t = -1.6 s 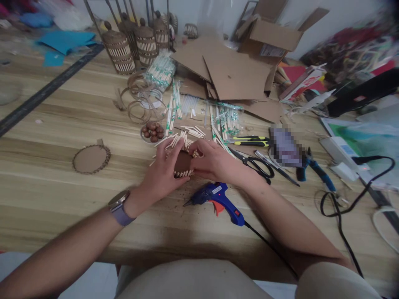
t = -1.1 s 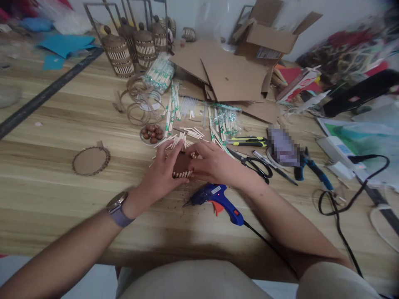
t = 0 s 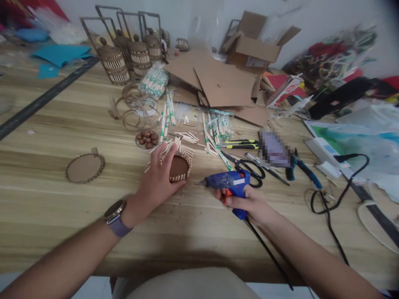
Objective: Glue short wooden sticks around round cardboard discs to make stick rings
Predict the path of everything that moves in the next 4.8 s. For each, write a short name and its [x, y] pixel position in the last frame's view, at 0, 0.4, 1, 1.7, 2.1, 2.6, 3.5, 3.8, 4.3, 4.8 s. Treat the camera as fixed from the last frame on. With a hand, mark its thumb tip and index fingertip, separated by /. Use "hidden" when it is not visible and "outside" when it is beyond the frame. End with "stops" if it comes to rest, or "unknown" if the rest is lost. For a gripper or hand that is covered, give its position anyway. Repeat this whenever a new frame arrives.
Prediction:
blue hot glue gun: [232, 183] [226, 185] [218, 187] [217, 186] [217, 186] [216, 186] [216, 185] [216, 185] [228, 184] [215, 195]
right hand: [224, 201]/[222, 197] [214, 193]/[217, 194] [209, 192]/[215, 196] [209, 191]/[213, 195] [208, 190]/[212, 194] [207, 190]/[211, 195] [206, 190]/[210, 192] [206, 189]/[209, 192] [217, 195]/[220, 198] [212, 204]/[213, 192]

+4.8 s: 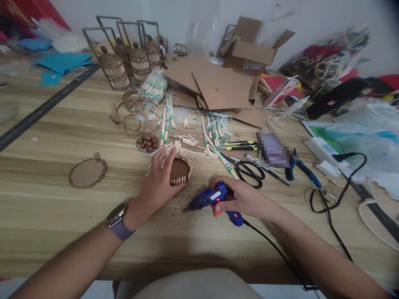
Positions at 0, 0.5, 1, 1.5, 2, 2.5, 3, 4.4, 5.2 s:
blue hot glue gun: [216, 196] [215, 196] [215, 196] [215, 196] [215, 196] [215, 196] [215, 196] [214, 195] [204, 205]
short wooden stick: hidden hidden [187, 144] [188, 178] [186, 177] hidden hidden hidden hidden
right hand: [213, 205]/[214, 193] [196, 150]/[194, 153] [192, 149]/[186, 146] [191, 178]/[190, 182] [187, 177]/[187, 179] [187, 179]/[187, 176] [185, 179]/[186, 177] [224, 208]/[231, 204] [221, 178]/[225, 183]

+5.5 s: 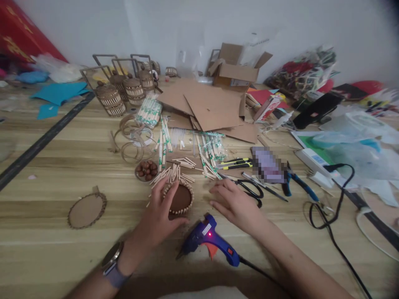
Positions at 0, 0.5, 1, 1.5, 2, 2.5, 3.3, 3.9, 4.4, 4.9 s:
cardboard disc ringed with sticks: [179, 199] [179, 199] [178, 195] [140, 190] [135, 178] [121, 172] stops
pile of short wooden sticks: [175, 173] [175, 173] [175, 173] [170, 174] [173, 173] [175, 178] [180, 179] [189, 183] [184, 187] [183, 192]
left hand: [188, 216]/[179, 182] [186, 217]/[186, 204] [177, 207]/[177, 208] [143, 203]/[142, 202] [144, 186]/[141, 187] [131, 176]/[130, 178] [182, 221]/[179, 185] [192, 212]/[188, 180] [189, 207]/[180, 177] [185, 218]/[182, 183]
right hand: [212, 201]/[211, 195] [208, 200]/[203, 191] [199, 193]/[192, 183] [173, 205]/[163, 188] [183, 177]/[178, 162] [186, 202]/[178, 183] [199, 199]/[194, 178] [212, 178]/[208, 173] [188, 179]/[184, 171] [186, 198]/[179, 176]

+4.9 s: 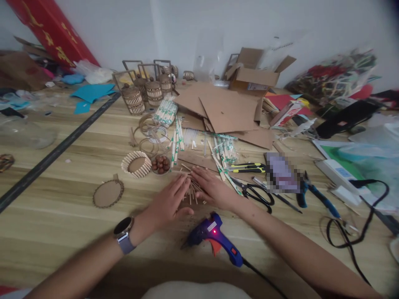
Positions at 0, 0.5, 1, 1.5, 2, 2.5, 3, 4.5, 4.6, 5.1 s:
blue hot glue gun: [212, 232] [212, 232] [212, 232] [212, 232] [232, 230] [237, 208] [229, 222] [222, 225] stops
round cardboard disc: [108, 194] [111, 192] [114, 191] [164, 213] [175, 206] [186, 204] stops
pile of short wooden sticks: [191, 189] [189, 183] [197, 178] stops
left hand: [192, 214]/[191, 180] [139, 188]/[127, 180] [126, 190]/[112, 173] [166, 225]/[171, 197] [170, 215]/[180, 190] [186, 215]/[195, 189] [187, 213]/[194, 189] stops
right hand: [193, 196]/[188, 174] [176, 203]/[174, 201] [207, 190]/[201, 180] [214, 195]/[219, 202] [241, 252]/[240, 237] [224, 216]/[222, 213] [218, 233]/[222, 233] [214, 231]/[214, 231] [213, 231]/[214, 231] [213, 231]/[218, 235]

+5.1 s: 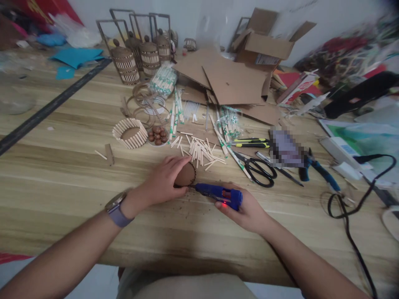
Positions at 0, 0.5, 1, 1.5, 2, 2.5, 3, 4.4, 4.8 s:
round cardboard disc: [184, 174] [184, 174] [185, 174] [185, 174] [184, 174] [185, 174] [185, 172] [191, 167] [183, 152]
short wooden stick: hidden hidden hidden hidden hidden hidden hidden [200, 178] [219, 162]
left hand: [185, 185]/[193, 158] [185, 185]/[194, 157] [185, 186]/[194, 157] [185, 186]/[193, 157] [185, 187]/[192, 158] [188, 187]/[191, 155] [185, 183]/[191, 155] [193, 180]/[197, 151] [173, 144]/[186, 140]
right hand: [215, 200]/[219, 204] [215, 201]/[218, 203] [214, 200]/[220, 205] [215, 201]/[219, 204] [216, 196]/[217, 196] [219, 222]/[217, 199] [219, 166]/[214, 165] [202, 178]/[193, 181] [217, 158]/[216, 162]

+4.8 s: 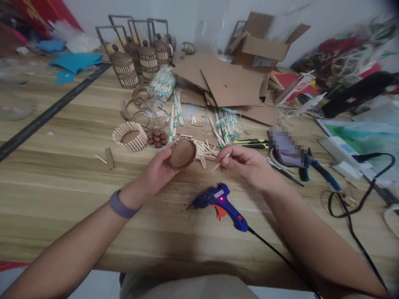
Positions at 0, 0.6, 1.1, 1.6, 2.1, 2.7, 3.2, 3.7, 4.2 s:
round cardboard disc: [183, 154] [192, 167] [202, 190] [202, 177] [190, 171] stops
short wooden stick: [219, 164] [208, 176] [210, 179] [214, 162] [205, 176] [202, 176] [201, 177] [195, 181] hidden
left hand: [173, 147]/[186, 143] [190, 177]/[195, 148] [189, 177]/[201, 162] [195, 193]/[185, 176] [190, 193]/[194, 161] [188, 186]/[191, 156] [189, 190]/[191, 159] stops
right hand: [217, 160]/[216, 164] [208, 170]/[207, 176] [207, 172]/[206, 180] [218, 154]/[215, 160] [206, 173]/[201, 177] [202, 174]/[202, 171] [201, 173]/[203, 170] [196, 181]/[193, 182] [195, 180]/[193, 184]

